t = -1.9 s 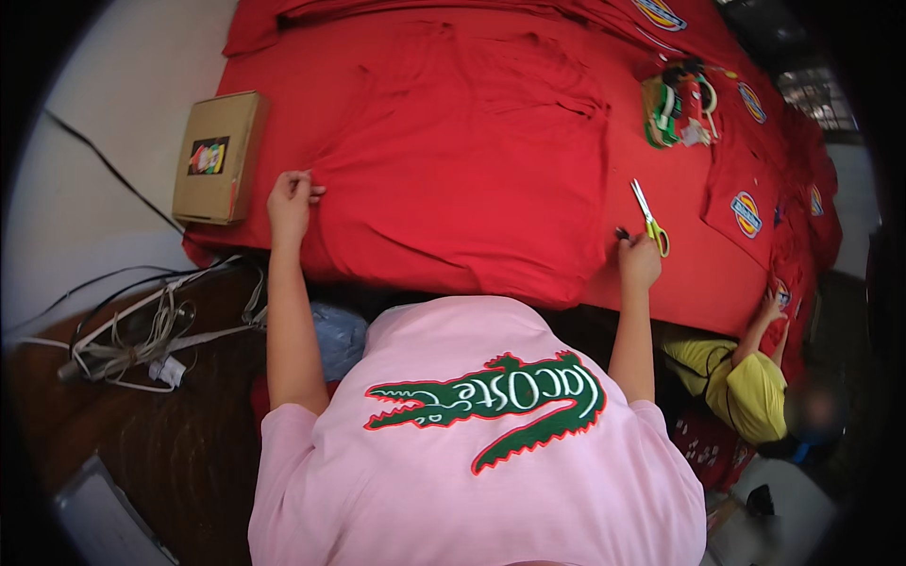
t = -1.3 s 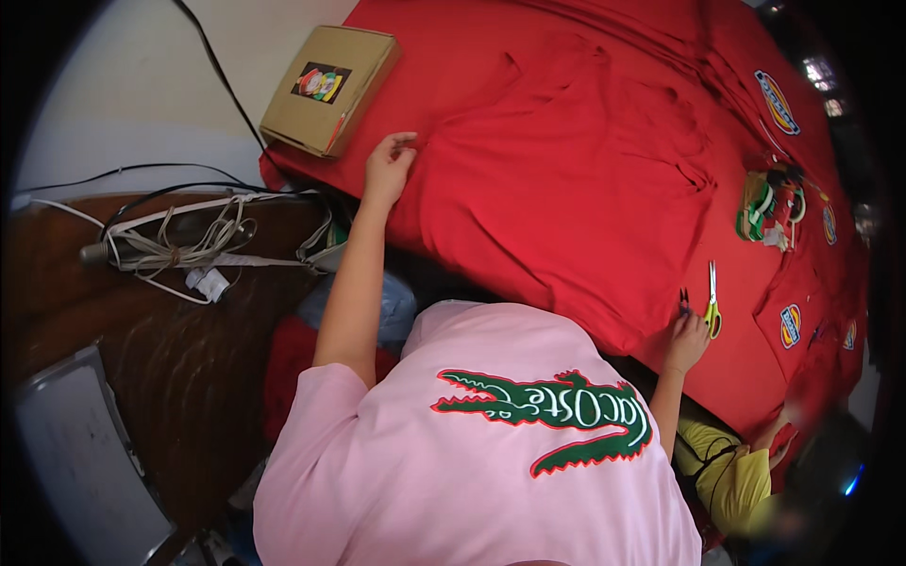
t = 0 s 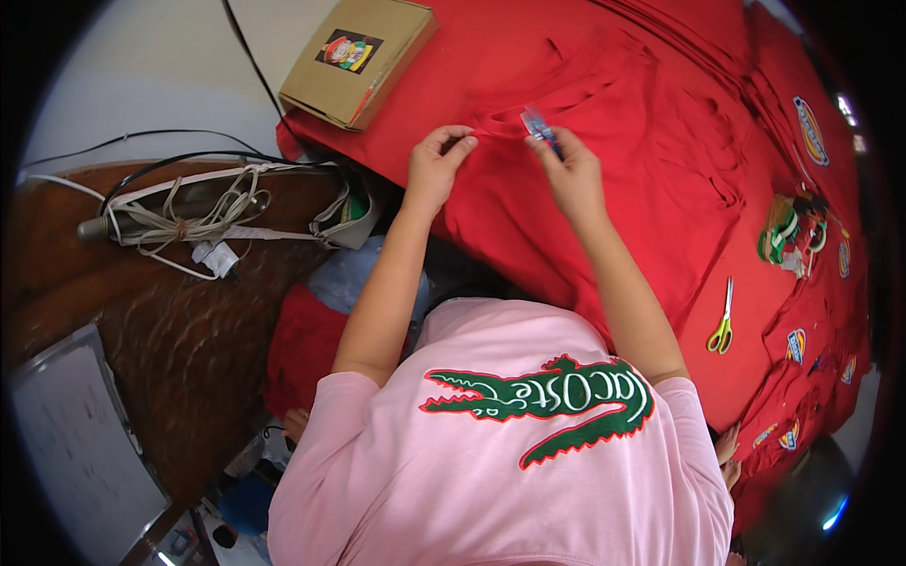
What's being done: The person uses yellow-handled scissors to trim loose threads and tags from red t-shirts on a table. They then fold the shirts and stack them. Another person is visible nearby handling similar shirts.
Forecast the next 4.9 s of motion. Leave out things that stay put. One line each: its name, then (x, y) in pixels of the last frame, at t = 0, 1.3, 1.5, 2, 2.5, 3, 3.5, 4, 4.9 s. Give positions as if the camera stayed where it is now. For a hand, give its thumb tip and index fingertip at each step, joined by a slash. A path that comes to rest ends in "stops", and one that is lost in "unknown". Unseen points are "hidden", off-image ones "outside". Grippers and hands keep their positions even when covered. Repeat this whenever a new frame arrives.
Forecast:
yellow-handled scissors: (725, 321) (725, 321) (725, 321) (725, 321) (725, 321) (727, 321) (733, 323) (678, 309) (634, 304)
blue thread snips: (541, 132) (701, 312) (687, 314) (763, 209) (748, 277) (709, 332) stops
stack of red t-shirts: (602, 184) (609, 193) (610, 189) (608, 197) (632, 196) (632, 196) (645, 200) (649, 201) (667, 216)
left hand: (473, 138)/(472, 134) (482, 127)/(453, 108) (497, 164)/(487, 134) (570, 38)/(555, 8) (594, 171)/(606, 151) (545, 241)/(540, 241) (558, 249)/(552, 248) (586, 274)/(581, 254) (595, 273)/(586, 227)
right hand: (534, 139)/(537, 140) (676, 299)/(678, 298) (652, 299)/(661, 288) (735, 187)/(745, 185) (735, 264)/(749, 263) (717, 337)/(727, 336) (721, 329)/(715, 329) (652, 325)/(649, 314) (621, 318)/(643, 300)

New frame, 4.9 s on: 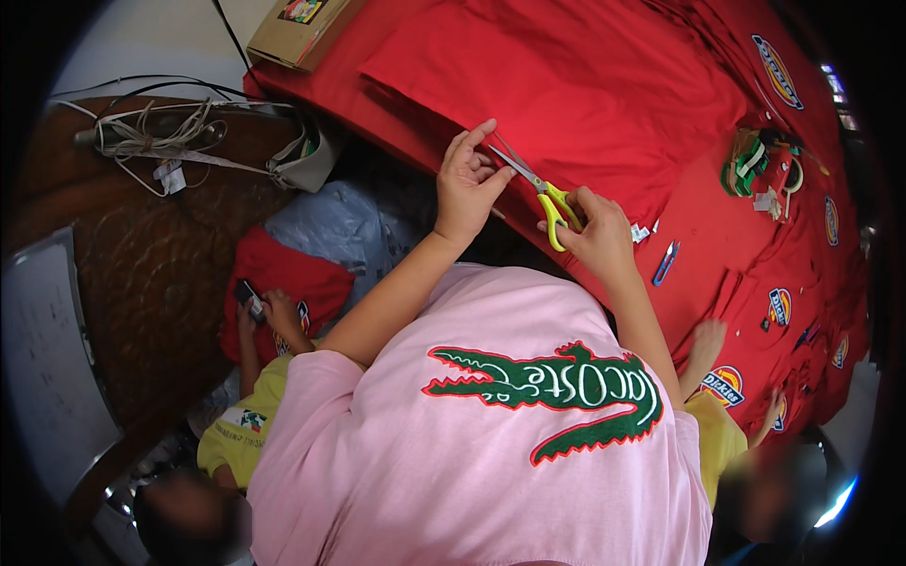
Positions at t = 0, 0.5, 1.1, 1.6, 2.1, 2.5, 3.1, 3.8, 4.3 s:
yellow-handled scissors: (545, 191) (541, 191) (531, 171) (605, 215) (598, 247) (597, 244) (772, 172) (604, 218) (600, 272)
stack of red t-shirts: (580, 106) (577, 104) (566, 85) (575, 106) (545, 82) (541, 65) (549, 83) (559, 117) (570, 119)
left hand: (510, 172)/(494, 123) (497, 159)/(482, 119) (500, 162)/(474, 120) (456, 130)/(456, 112) (440, 89)/(437, 75) (363, 65)/(371, 57) outside (491, 163)/(488, 168) (484, 145)/(473, 143)
right hand: (547, 226)/(574, 209) (548, 222)/(570, 213) (547, 206)/(568, 203) (581, 239)/(612, 226) (615, 263)/(623, 247) (625, 265)/(632, 249) (763, 182)/(780, 180) (586, 235)/(606, 227) (596, 297)/(598, 283)

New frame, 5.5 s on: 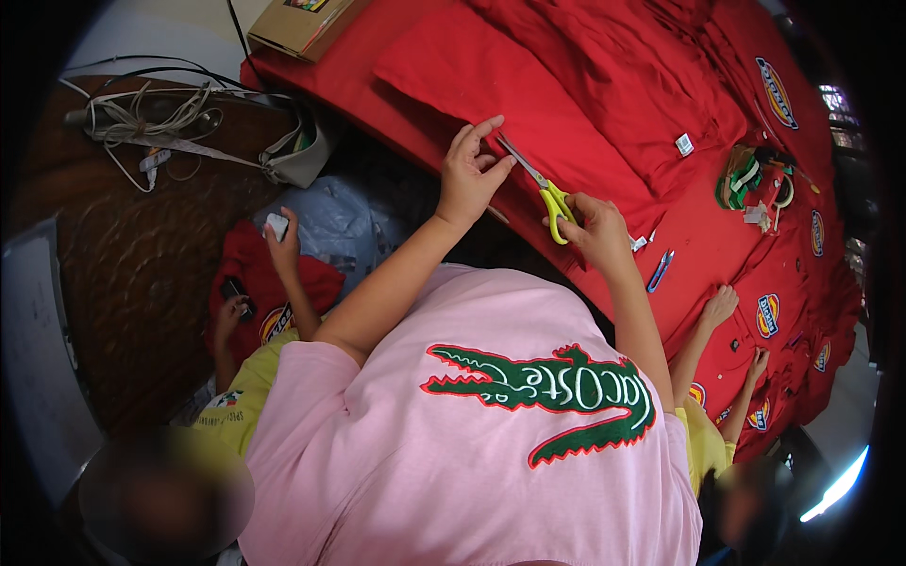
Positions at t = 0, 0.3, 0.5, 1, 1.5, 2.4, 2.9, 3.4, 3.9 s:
yellow-handled scissors: (546, 188) (553, 186) (549, 188) (545, 179) (531, 160) (517, 145) (501, 131) (491, 128) (532, 120)
stack of red t-shirts: (580, 113) (580, 110) (580, 109) (577, 109) (576, 102) (568, 97) (567, 95) (565, 91) (560, 87)
left hand: (513, 160)/(503, 118) (510, 157)/(501, 116) (509, 158)/(500, 117) (511, 158)/(496, 112) (498, 145)/(479, 96) (482, 129)/(457, 86) (470, 119)/(443, 80) (456, 108)/(431, 76) (447, 110)/(420, 78)
right hand: (553, 220)/(566, 208) (558, 221)/(574, 204) (558, 224)/(573, 204) (554, 212)/(567, 197) (544, 194)/(554, 178) (532, 175)/(541, 168) (514, 159)/(525, 151) (504, 156)/(514, 148) (529, 144)/(534, 148)

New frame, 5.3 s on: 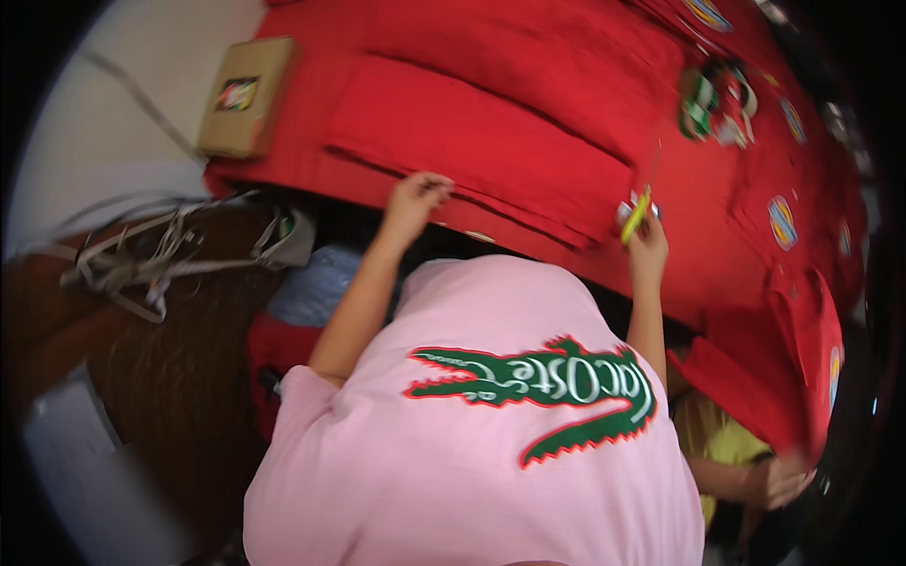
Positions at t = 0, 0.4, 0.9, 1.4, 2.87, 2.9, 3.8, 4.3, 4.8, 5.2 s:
yellow-handled scissors: (641, 207) (605, 209) (555, 172) (520, 147) (536, 142) (534, 135) stops
stack of red t-shirts: (503, 106) (499, 104) (505, 87) (497, 79) (499, 76) (499, 76) (496, 73) (496, 73) (495, 74) (501, 84)
left hand: (444, 188)/(448, 183) (392, 167)/(384, 154) (388, 146)/(383, 138) (380, 140)/(374, 132) (388, 140)/(387, 136) (389, 140)/(388, 136) (384, 133)/(380, 126) (386, 132)/(381, 124) (384, 132)/(378, 123) (377, 142)/(371, 122)
right hand: (623, 221)/(633, 217) (611, 236)/(617, 227) (563, 195)/(567, 198) (531, 170)/(540, 168) (534, 156)/(543, 157) (535, 154)/(543, 154) (532, 139)/(540, 144) stops

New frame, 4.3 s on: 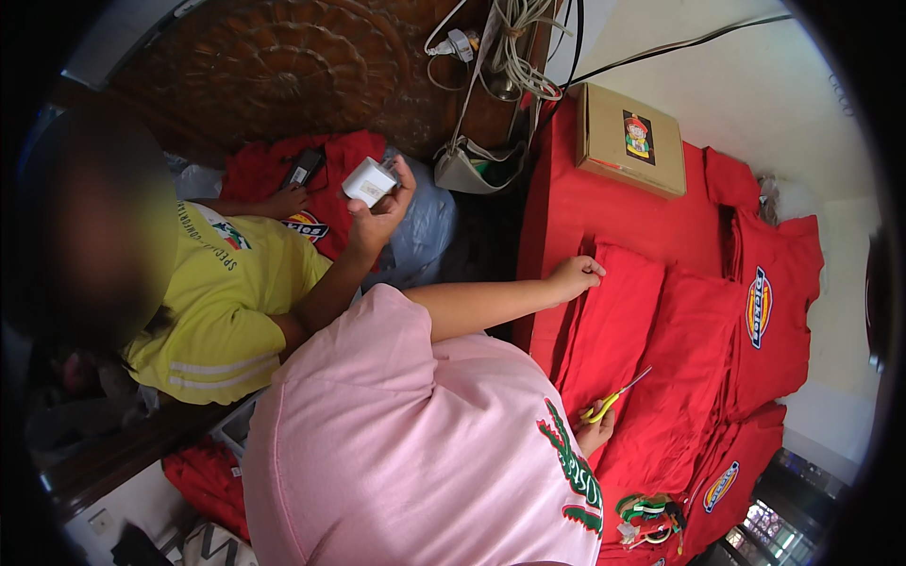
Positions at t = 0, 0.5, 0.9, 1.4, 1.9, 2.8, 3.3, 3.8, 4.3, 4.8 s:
left hand: (597, 283)/(603, 276) (598, 282)/(604, 275) (589, 278)/(607, 271) (588, 281)/(599, 267) (580, 273)/(590, 272) (583, 275)/(584, 277) (584, 277)/(585, 280) (583, 280)/(585, 281) (583, 280)/(584, 281) (585, 288)/(588, 287)

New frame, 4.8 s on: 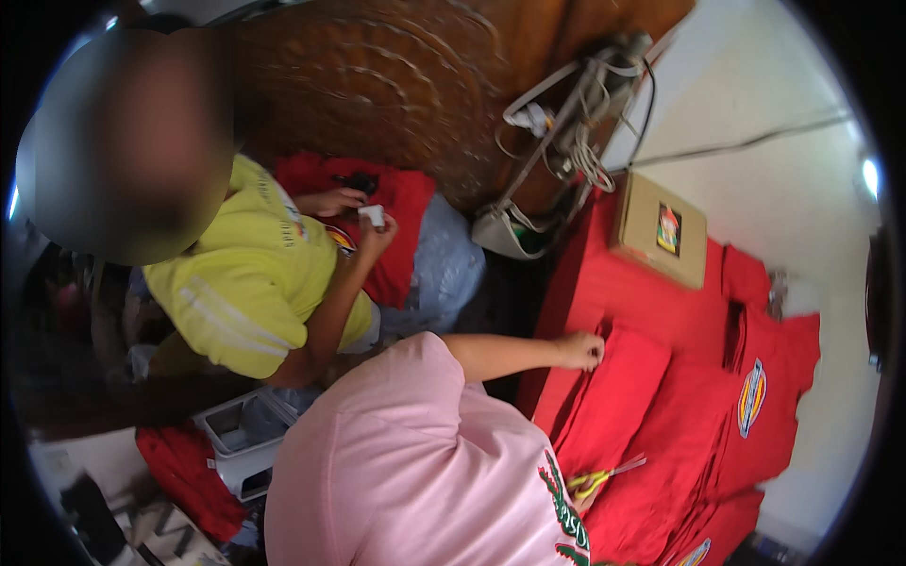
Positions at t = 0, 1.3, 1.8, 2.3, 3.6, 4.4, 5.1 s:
yellow-handled scissors: (600, 477) (598, 458) (598, 458) (600, 457) (544, 552) (529, 510) (530, 512)
stack of red t-shirts: (644, 432) (645, 438) (645, 440) (643, 443) (611, 447) (602, 443) (608, 437)
left hand: (594, 362)/(597, 361) (569, 377)/(581, 371) (573, 377)/(584, 370) (575, 379)/(584, 372) (611, 317)/(607, 309) (628, 323)/(620, 316) (626, 311)/(618, 306)
right hand: (595, 471)/(587, 473) (586, 460)/(583, 465) (586, 460)/(585, 465) (587, 461)/(586, 463) (527, 552)/(532, 558) (516, 527)/(530, 528) (515, 526)/(529, 526)

